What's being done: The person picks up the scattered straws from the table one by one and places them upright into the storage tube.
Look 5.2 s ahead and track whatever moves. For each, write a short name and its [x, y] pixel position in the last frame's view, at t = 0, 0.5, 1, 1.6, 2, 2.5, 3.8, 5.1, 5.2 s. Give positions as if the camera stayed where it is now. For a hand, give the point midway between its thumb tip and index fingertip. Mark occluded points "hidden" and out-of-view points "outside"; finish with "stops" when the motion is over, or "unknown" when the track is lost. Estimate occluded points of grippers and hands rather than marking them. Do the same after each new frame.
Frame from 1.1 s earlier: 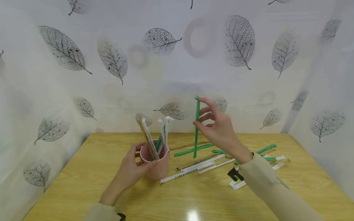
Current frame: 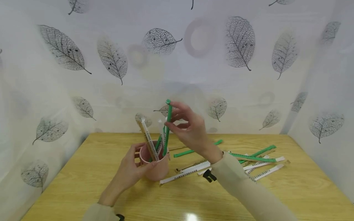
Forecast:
green wrapped straw: [168, 127] [165, 138] [165, 143] [161, 140] stops
green wrapped straw: [245, 157] [245, 157] [245, 157] [245, 157] [245, 157] [255, 158] [202, 133] [169, 139] [169, 137]
right hand: [168, 116] [163, 131] [163, 138] [185, 135] [212, 146] [215, 153] [202, 115] [172, 119] [173, 117]

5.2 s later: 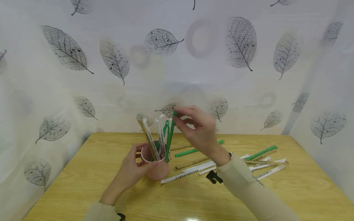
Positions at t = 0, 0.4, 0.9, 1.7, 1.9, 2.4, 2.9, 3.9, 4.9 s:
green wrapped straw: [171, 136] [169, 134] [166, 138] [162, 135] stops
brown wrapped straw: [259, 162] [259, 162] [259, 162] [259, 162] [259, 162] [259, 162] [252, 161] [233, 153] [187, 126]
right hand: [174, 117] [172, 118] [166, 131] [177, 136] [195, 143] [227, 159] [227, 157] [218, 140] [189, 111]

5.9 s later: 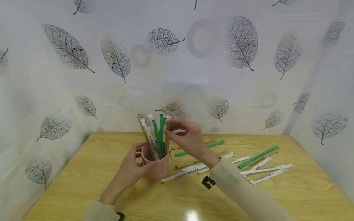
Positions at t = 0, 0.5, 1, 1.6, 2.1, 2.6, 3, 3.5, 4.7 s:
white wrapped straw: [205, 170] [205, 170] [205, 170] [205, 170] [222, 165] [222, 165] [212, 159] [197, 137] [170, 130]
right hand: [165, 129] [165, 135] [172, 131] [199, 165] [204, 173] [200, 168] [200, 157] [195, 129] [172, 115]

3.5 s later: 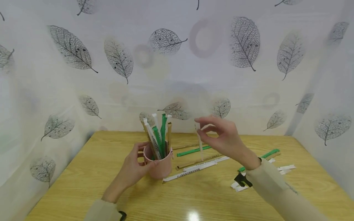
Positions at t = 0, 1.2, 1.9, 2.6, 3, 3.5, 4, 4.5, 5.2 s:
white wrapped straw: [199, 137] [172, 130] [168, 139] stops
white printed wrapped straw: [190, 171] [190, 171] [190, 171] [190, 171] [190, 171] [188, 172] [198, 175] [198, 175] [187, 141]
right hand: [197, 129] [174, 114] [168, 130] [171, 131] [179, 150] [181, 180] [182, 184] [176, 184] [185, 140]

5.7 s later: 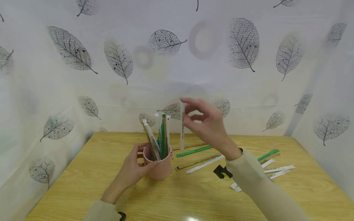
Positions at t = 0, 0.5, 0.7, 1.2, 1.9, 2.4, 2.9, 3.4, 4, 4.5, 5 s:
white printed wrapped straw: [183, 125] [172, 126] [169, 130] [168, 138] [168, 142] [168, 139] stops
thin brown wrapped straw: [202, 160] [202, 160] [202, 160] [202, 160] [202, 160] [202, 160] [213, 156] [203, 160] [199, 142] [193, 136] [182, 126]
right hand: [183, 110] [173, 108] [170, 113] [166, 127] [168, 135] [181, 151] [181, 170] [183, 162] [189, 134] [188, 120] [188, 104]

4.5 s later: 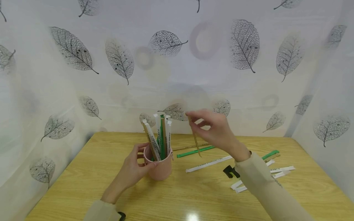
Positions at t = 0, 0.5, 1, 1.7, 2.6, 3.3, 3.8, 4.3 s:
thin brown wrapped straw: [194, 135] [184, 126] [173, 127] [169, 141] [167, 146] [142, 149] stops
right hand: [189, 120] [188, 104] [177, 108] [168, 129] [167, 139] [185, 151] [191, 171] [190, 172]

